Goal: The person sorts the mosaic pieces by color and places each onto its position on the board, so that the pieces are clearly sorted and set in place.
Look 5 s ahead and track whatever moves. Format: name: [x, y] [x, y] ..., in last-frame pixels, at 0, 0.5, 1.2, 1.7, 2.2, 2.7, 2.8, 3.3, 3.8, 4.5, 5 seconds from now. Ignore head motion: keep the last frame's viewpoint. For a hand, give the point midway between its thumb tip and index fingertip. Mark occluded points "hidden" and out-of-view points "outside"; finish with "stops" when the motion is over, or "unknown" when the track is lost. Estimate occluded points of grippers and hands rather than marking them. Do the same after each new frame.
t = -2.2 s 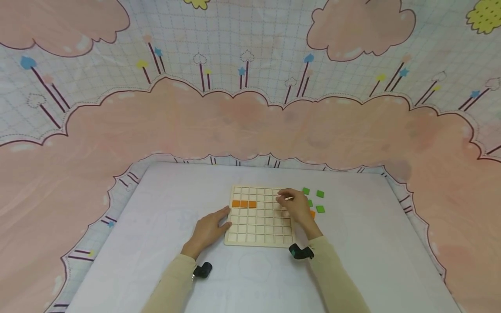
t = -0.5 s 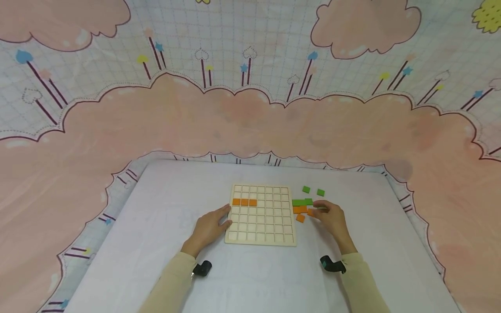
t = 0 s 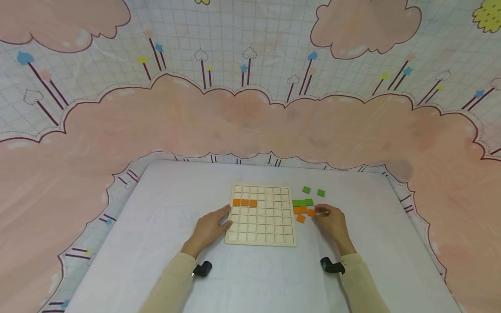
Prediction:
orange square tile: [311, 213] [311, 213] [310, 211] [303, 208] [287, 204] [273, 204] [271, 204] [264, 204] stops
right hand: [309, 212] [309, 213] [308, 211] [300, 206] [284, 204] [270, 203] [268, 203] [260, 202] stops

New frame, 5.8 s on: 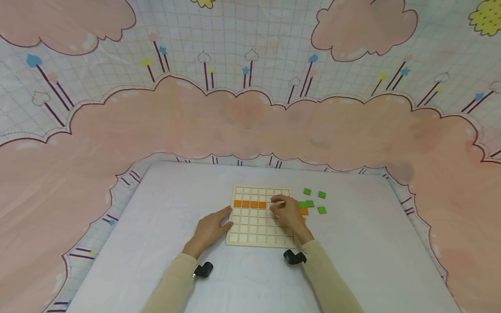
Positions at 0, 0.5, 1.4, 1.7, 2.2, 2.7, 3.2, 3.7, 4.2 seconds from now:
orange square tile: [304, 220] [304, 220] [304, 220] [304, 220] [301, 218] [306, 219] [304, 214] [295, 212] [286, 208]
right hand: [265, 204] [278, 207] [298, 213] [300, 216] [298, 219] [301, 218] [300, 213] [292, 211] [282, 207]

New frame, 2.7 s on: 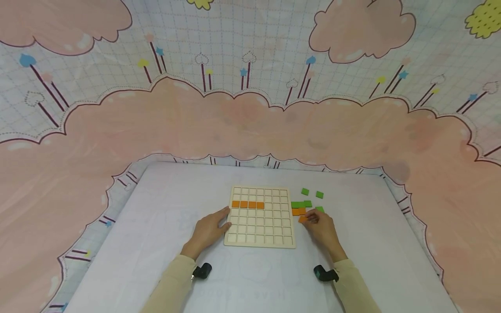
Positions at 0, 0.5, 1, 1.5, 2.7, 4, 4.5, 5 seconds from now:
orange square tile: [303, 220] [301, 215] [293, 214] [284, 209] [269, 205] stops
right hand: [299, 219] [298, 214] [289, 212] [279, 208] [265, 202] [264, 204] [265, 204] [271, 206]

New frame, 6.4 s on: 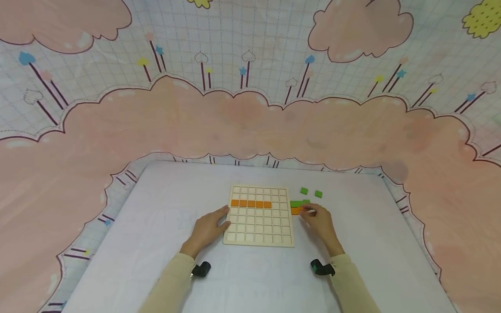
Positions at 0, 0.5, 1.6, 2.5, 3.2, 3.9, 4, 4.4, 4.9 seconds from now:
orange square tile: [301, 210] [300, 210] [301, 212] [302, 212] [297, 209] [288, 209] [287, 209] [281, 208] [278, 205]
right hand: [296, 210] [299, 209] [298, 212] [300, 212] [295, 209] [285, 207] [284, 207] [278, 206] [274, 204]

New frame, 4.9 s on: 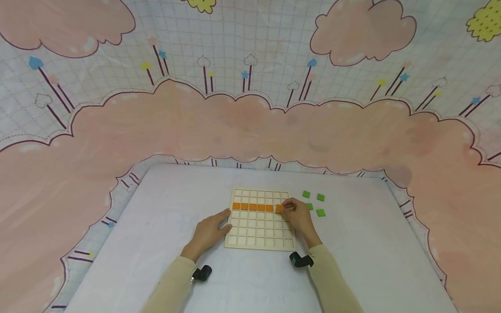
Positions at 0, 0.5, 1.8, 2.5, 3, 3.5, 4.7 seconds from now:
right hand: [276, 207] [275, 205] [274, 206] [278, 207] [286, 211] [294, 209] [295, 214]

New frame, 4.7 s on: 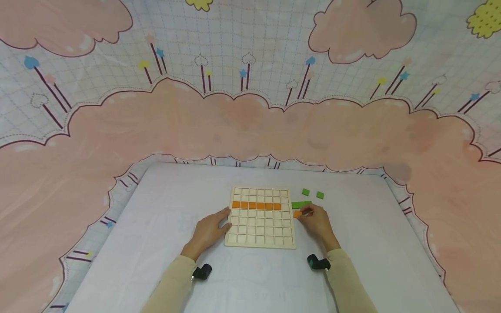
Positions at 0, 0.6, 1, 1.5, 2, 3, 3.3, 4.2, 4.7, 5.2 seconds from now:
orange square tile: [297, 214] [297, 215] [295, 212] [289, 208] [284, 207] stops
right hand: [294, 215] [295, 214] [292, 210] [285, 206] [281, 204] [284, 205] [290, 204] [314, 207] [319, 207] [318, 209]

